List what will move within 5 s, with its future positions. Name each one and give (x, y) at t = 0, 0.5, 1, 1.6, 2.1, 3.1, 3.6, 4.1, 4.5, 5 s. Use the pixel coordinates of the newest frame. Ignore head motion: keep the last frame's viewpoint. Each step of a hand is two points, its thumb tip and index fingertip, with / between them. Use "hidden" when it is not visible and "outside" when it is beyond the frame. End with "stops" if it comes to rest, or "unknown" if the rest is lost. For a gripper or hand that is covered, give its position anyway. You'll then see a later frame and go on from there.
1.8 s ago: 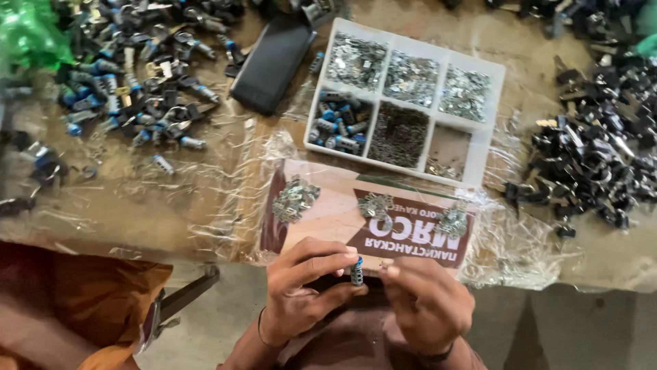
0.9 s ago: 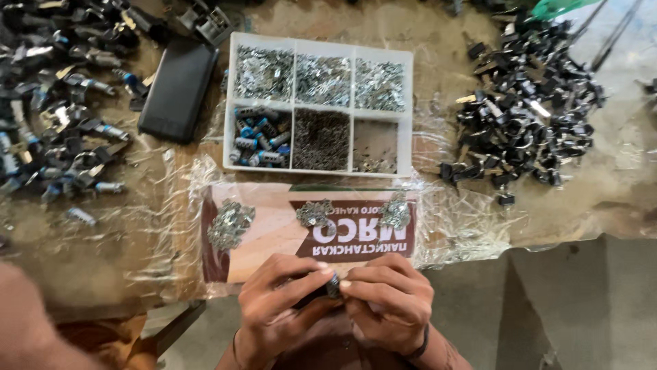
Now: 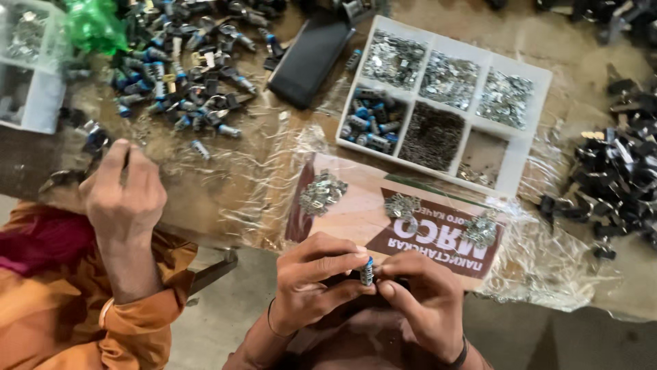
blue-capped metal lock cylinder: (368, 271) (375, 273) (385, 280) (330, 264) (319, 260) (394, 288) (403, 292) (392, 287) (377, 277) (399, 290)
left hand: (370, 290)/(364, 256) (375, 287)/(371, 258) (383, 297)/(384, 263) (339, 282)/(323, 256) (329, 273)/(312, 245) (397, 306)/(393, 273) (399, 306)/(402, 276) (394, 305)/(389, 273) (380, 294)/(374, 260) (398, 307)/(398, 273)
right hand: (385, 286)/(386, 271) (384, 275)/(391, 270) (394, 278)/(402, 275) (356, 259)/(362, 240) (369, 272)/(375, 246) (425, 287)/(437, 287) (408, 298)/(417, 293) (396, 278)/(400, 264) (404, 283)/(415, 256) (428, 282)/(433, 275)

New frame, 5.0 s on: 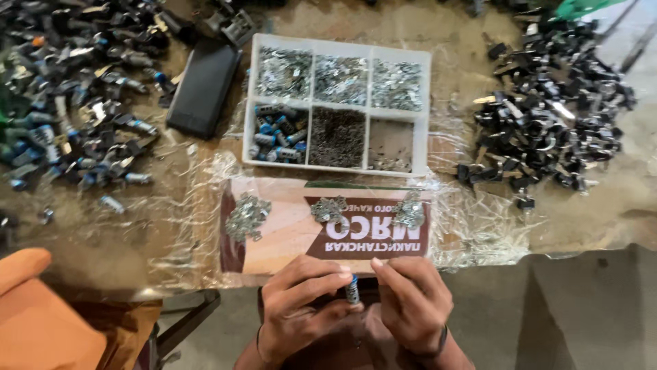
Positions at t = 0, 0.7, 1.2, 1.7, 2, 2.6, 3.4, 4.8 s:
blue-capped metal lock cylinder: (352, 290) (359, 287) (343, 281) (362, 292) (367, 294) (369, 285) (362, 260) (354, 270)
black-headed keys on a ring: (467, 174) (467, 174) (467, 174) (467, 174) (467, 174) (467, 174) (423, 268) (378, 267)
left hand: (358, 306)/(345, 274) (362, 303)/(354, 274) (352, 295)/(338, 264) (367, 308)/(357, 277) (374, 309)/(361, 278) (366, 302)/(368, 272) (358, 268)/(361, 253) (354, 282)/(342, 264)
right hand: (383, 273)/(383, 265) (371, 296)/(370, 286) (384, 278)/(401, 250) (391, 301)/(399, 297) (381, 296)/(383, 289) (374, 290)/(380, 278) (416, 271)/(418, 257) (375, 268)/(363, 255)

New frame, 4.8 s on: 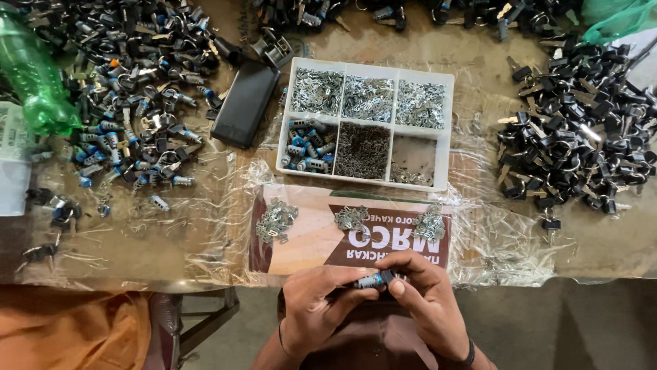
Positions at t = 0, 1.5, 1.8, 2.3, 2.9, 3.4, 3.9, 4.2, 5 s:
blue-capped metal lock cylinder: (373, 281) (364, 269) (374, 271) (339, 259) (263, 262) (345, 270) (365, 280) (370, 278) (357, 275)
black-headed keys on a ring: (397, 279) (410, 251) (403, 249) (410, 248) (413, 251) (413, 251) (413, 251) (413, 251) (409, 268)
left hand: (372, 292)/(361, 273) (367, 277)/(363, 253) (369, 283)/(367, 255) (344, 263)/(330, 246) (269, 265)/(240, 247) (344, 278)/(335, 254) (354, 292)/(353, 271) (364, 299)/(363, 278) (363, 286)/(357, 263)
right hand: (394, 280)/(383, 267) (427, 267)/(428, 256) (379, 283)/(375, 271) (397, 266)/(400, 258) (305, 284)/(307, 250) (398, 302)/(395, 299) (373, 294)/(385, 293) (372, 300)/(397, 308) (413, 275)/(419, 265)

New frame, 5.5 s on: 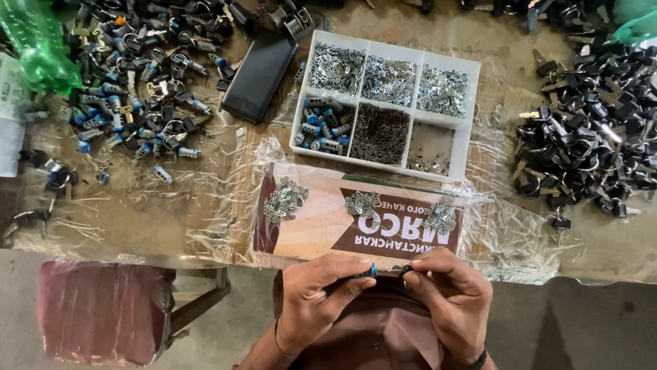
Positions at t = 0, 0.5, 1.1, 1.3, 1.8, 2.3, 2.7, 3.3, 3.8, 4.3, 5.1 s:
black-headed keys on a ring: (406, 270) (386, 271) hidden hidden hidden hidden hidden hidden hidden hidden hidden
black-headed keys on a ring: hidden hidden hidden hidden (530, 76) (514, 204) (490, 205) (502, 207) stops
blue-capped metal lock cylinder: hidden hidden hidden hidden hidden hidden hidden (353, 146) (382, 174) (371, 136) (381, 152)
left hand: (369, 281)/(365, 263) (367, 285)/(359, 269) (330, 256)/(318, 235) (326, 247)/(316, 228) (334, 230)/(326, 212) (311, 158)/(319, 137) (322, 131)/(319, 118) (337, 156)/(338, 145) (382, 182)/(381, 152) (369, 154)/(366, 120) (379, 164)/(372, 131)
right hand: (411, 277)/(415, 267) (383, 277)/(385, 266) (486, 180)/(495, 140) (467, 179)/(486, 157) (517, 84)/(525, 76) (513, 212)/(518, 190) (479, 207)/(490, 195) (414, 182)/(428, 162) (389, 180)/(391, 167) (396, 135)/(397, 124) (391, 149)/(389, 155)

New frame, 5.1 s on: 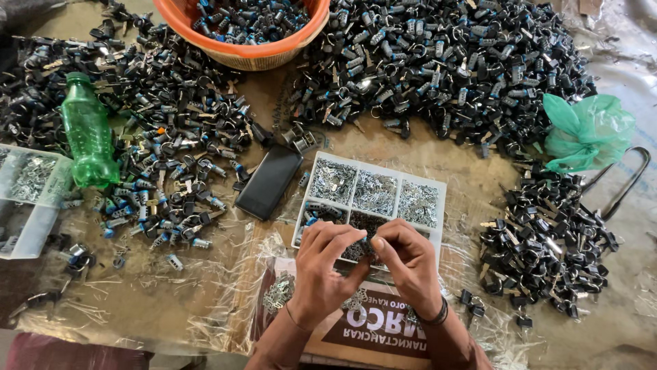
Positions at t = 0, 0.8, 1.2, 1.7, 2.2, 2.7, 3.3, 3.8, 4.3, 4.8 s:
right hand: (377, 242)/(375, 246) (377, 248)/(374, 248) (376, 249)/(375, 248) (379, 247)/(381, 241) (371, 225)/(375, 218) (372, 227)/(376, 222) (373, 245)/(374, 244) (384, 241)/(384, 242) (371, 232)/(373, 224) (374, 231)/(377, 224)

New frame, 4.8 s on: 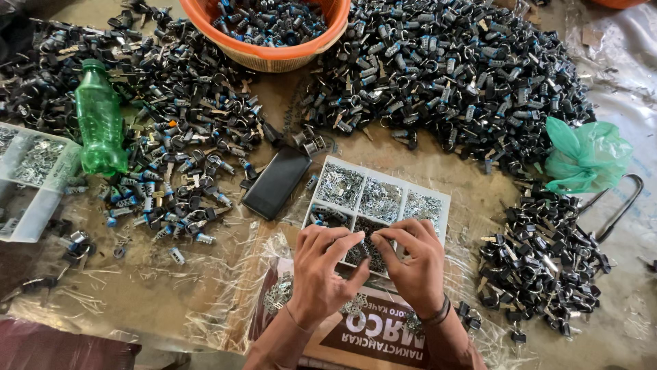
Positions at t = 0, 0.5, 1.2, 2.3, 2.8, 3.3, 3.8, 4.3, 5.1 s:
right hand: (376, 238)/(379, 232) (375, 247)/(377, 242) (372, 256)/(373, 249) (369, 254)/(375, 250) (378, 235)/(380, 230) (377, 240)/(379, 234) (380, 242)/(386, 237) (374, 256)/(376, 251) (382, 247)/(382, 245)

